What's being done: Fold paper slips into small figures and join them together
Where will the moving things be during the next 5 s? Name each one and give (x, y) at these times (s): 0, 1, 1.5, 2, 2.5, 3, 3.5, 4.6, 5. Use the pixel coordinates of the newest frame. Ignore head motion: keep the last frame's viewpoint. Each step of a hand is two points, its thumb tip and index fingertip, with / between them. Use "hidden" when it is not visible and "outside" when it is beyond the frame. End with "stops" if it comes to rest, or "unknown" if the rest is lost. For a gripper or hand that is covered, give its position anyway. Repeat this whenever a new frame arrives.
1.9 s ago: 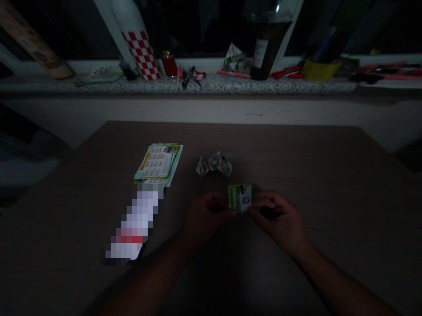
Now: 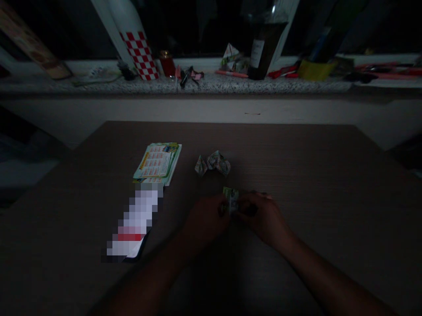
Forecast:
green and white printed paper slip: (231, 200) (228, 199) (227, 198) (228, 199) (232, 201) (232, 198) (231, 197) (235, 206) (241, 210)
left hand: (228, 213)/(229, 210) (234, 225)/(238, 223) (234, 227)/(238, 225) (235, 227)/(239, 225) (230, 208)/(234, 210) (228, 207)/(232, 189) (228, 196)/(223, 197) (221, 191)/(223, 190) (238, 210)/(239, 209)
right hand: (237, 213)/(237, 207) (241, 207)/(240, 203) (239, 198)/(241, 199) (236, 185)/(237, 187) (240, 205)/(233, 194) (240, 205)/(231, 190) (241, 195)/(239, 194) (246, 213)/(245, 216) (244, 211)/(243, 213)

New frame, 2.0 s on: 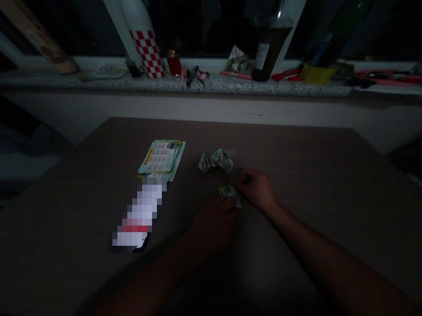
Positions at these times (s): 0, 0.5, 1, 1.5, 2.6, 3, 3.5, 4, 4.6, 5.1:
green and white printed paper slip: (230, 195) (233, 197) (234, 194) (233, 192) (237, 201) (243, 204) (244, 201) (245, 196) (236, 201) (242, 192)
left hand: (237, 221)/(240, 219) (232, 203)/(236, 205) (230, 202)/(234, 186) (230, 192)/(226, 192) (224, 187)/(226, 186) (240, 204)/(242, 202) (234, 199)/(236, 198) (234, 194)/(235, 190) (231, 190)/(231, 191) (236, 207)/(242, 194)
right hand: (238, 182)/(239, 184) (241, 201)/(235, 190) (242, 201)/(233, 186) (243, 191)/(241, 190) (248, 207)/(247, 209) (246, 204)/(246, 206) (254, 208)/(254, 210) (257, 198)/(256, 196) (249, 204)/(245, 192) (247, 194)/(247, 191)

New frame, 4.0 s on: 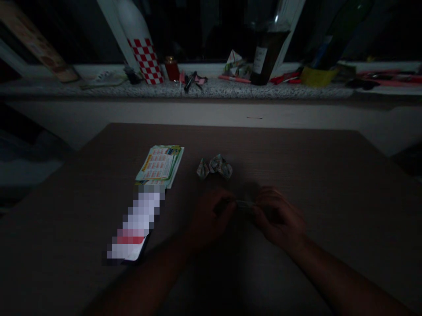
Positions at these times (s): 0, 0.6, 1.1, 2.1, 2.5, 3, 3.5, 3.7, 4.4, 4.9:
green and white printed paper slip: (245, 206) (235, 211) (242, 202) (235, 205) (234, 204) (236, 205) stops
left hand: (233, 204)/(234, 199) (230, 200)/(230, 201) (235, 218)/(241, 204) (225, 219)/(236, 216) (224, 218)/(234, 214) (225, 216)/(232, 214) (227, 206)/(225, 208) (228, 204)/(225, 206) stops
right hand: (256, 209)/(255, 208) (249, 215)/(244, 203) (247, 203)/(247, 200) (242, 213)/(236, 205) (242, 213)/(235, 206) (242, 215)/(235, 208) (243, 215)/(235, 206) (242, 211)/(236, 205) (241, 212)/(237, 205) (243, 214)/(235, 203)

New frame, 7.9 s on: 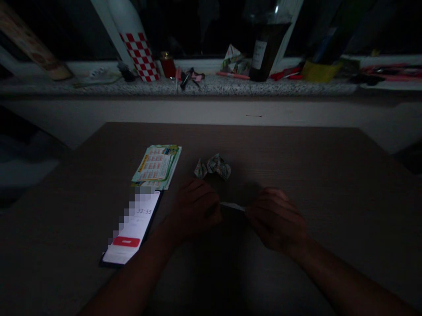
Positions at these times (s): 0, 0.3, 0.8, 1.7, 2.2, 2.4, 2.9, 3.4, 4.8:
green and white printed paper slip: (233, 207) (239, 201) (231, 215) (237, 213) (239, 215) (239, 215) (238, 207) (237, 200) (236, 200)
left hand: (215, 203)/(215, 205) (218, 200)/(219, 191) (230, 202)/(229, 202) (224, 198)/(234, 205) (236, 214)/(240, 209) (236, 212)/(240, 212) (233, 207)/(238, 205) (228, 202)/(233, 197) (234, 208)/(233, 200)
right hand: (250, 215)/(247, 217) (255, 205)/(255, 204) (246, 215)/(240, 204) (242, 214)/(251, 225) (243, 213)/(253, 227) (242, 213)/(250, 225) (243, 211)/(249, 215) (243, 210)/(246, 206) (248, 202)/(249, 204)

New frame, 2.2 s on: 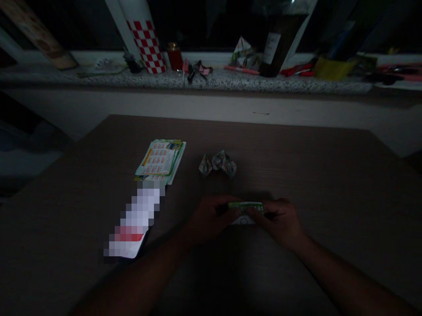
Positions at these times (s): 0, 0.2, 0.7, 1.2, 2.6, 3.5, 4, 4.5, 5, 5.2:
green and white printed paper slip: (245, 212) (244, 212) (244, 205) (243, 198) (242, 197) (240, 205) (237, 205) (240, 208) (243, 212) (244, 207)
left hand: (242, 212)/(245, 207) (242, 210)/(246, 209) (239, 205)/(243, 203) (234, 199)/(239, 194) (240, 206)/(239, 197) (241, 207)/(240, 205) (239, 206)/(239, 204) (237, 213)/(239, 203) (241, 216)/(241, 215) (240, 218)/(242, 218)
right hand: (248, 211)/(259, 225) (247, 211)/(256, 224) (249, 209)/(255, 213) (249, 208)/(252, 204) (254, 200)/(255, 202) (254, 203)/(254, 212) (253, 208)/(251, 194) (250, 214)/(248, 213) (249, 217)/(246, 214) (249, 220)/(244, 219)

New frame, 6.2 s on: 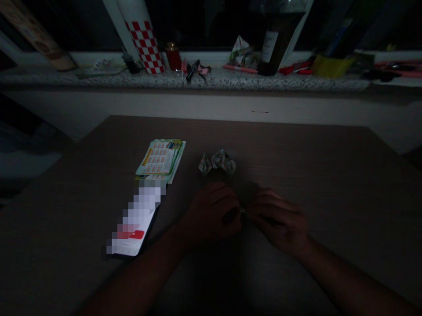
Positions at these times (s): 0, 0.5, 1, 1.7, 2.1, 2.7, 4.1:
green and white printed paper slip: (243, 211) (240, 203) (244, 206) (247, 207) (244, 202) (249, 207) (246, 197)
left hand: (238, 212)/(237, 213) (221, 200)/(221, 201) (242, 212)/(243, 211) (243, 214)/(243, 215) (238, 208)/(238, 209) (238, 210)/(238, 212) (243, 208)/(237, 218)
right hand: (251, 216)/(246, 216) (257, 206)/(255, 205) (250, 210)/(248, 208) (252, 204)/(254, 211) (252, 203)/(249, 197) (248, 207)/(250, 207) (248, 205)/(252, 184)

